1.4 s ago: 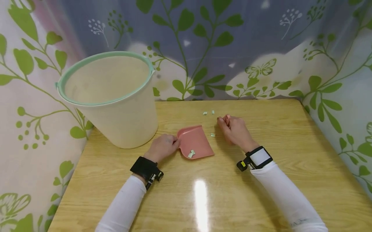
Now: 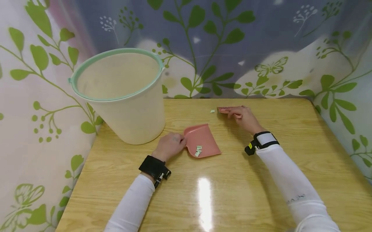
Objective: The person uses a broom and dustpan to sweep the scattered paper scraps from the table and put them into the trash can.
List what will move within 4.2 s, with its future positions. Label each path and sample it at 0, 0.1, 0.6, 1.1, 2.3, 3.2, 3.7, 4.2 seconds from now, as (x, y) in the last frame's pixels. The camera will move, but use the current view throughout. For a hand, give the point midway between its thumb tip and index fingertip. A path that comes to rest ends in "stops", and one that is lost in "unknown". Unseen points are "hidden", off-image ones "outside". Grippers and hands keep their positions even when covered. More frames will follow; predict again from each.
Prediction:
small pink hand broom: (226, 111) (225, 114) (229, 127) (252, 116) (214, 133) (216, 129) (215, 107) (222, 117)
pale paper scrap: (221, 110) (221, 110) (221, 110) (221, 110) (208, 136) (200, 149) stops
pale paper scrap: (212, 111) (212, 111) (212, 111) (212, 111) (212, 111) (212, 111) (213, 111) (221, 130)
right hand: (230, 117) (231, 119) (235, 130) (245, 114) (209, 124) (217, 120) (217, 112) (228, 121)

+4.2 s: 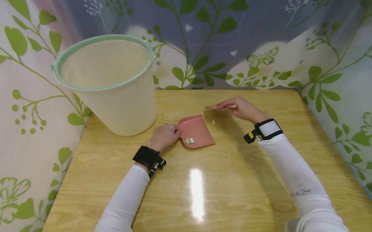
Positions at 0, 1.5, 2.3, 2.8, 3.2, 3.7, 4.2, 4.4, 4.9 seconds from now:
pink dustpan: (195, 131) (197, 131) (192, 133) (189, 137) (183, 138) (177, 140) (173, 127) (169, 123) (168, 111)
small pink hand broom: (214, 108) (213, 126) (199, 129) (196, 135) (206, 134) (225, 137) stops
small clump of paper scraps: (188, 141) (188, 141) (188, 141) (182, 145) (173, 149) (166, 150) (164, 139) (160, 135) (154, 124)
pale paper scrap: (213, 122) (212, 134) (195, 144) hidden hidden hidden hidden hidden hidden
left hand: (178, 133) (180, 132) (180, 132) (175, 136) (166, 140) (159, 141) (155, 131) (149, 127) (142, 116)
right hand: (220, 112) (213, 117) (201, 120) (199, 129) (214, 128) (231, 125) stops

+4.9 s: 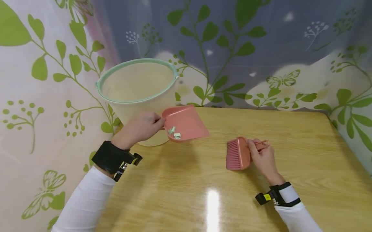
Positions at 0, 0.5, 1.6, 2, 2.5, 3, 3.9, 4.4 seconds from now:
pink dustpan: (186, 124) (186, 108) (138, 75) (138, 77) (141, 79) (136, 64) (216, 148) (221, 154)
small pink hand broom: (239, 153) (240, 154) (240, 155) (240, 155) (240, 154) (240, 155) (257, 154) (231, 151)
small clump of paper scraps: (173, 132) (173, 117) (131, 85) (137, 94) (144, 98) hidden hidden hidden
left hand: (163, 126) (158, 110) (119, 86) (118, 87) (124, 85) (123, 77) (198, 146) (208, 148)
right hand: (245, 142) (246, 142) (247, 143) (246, 144) (245, 143) (246, 144) (266, 143) (231, 156)

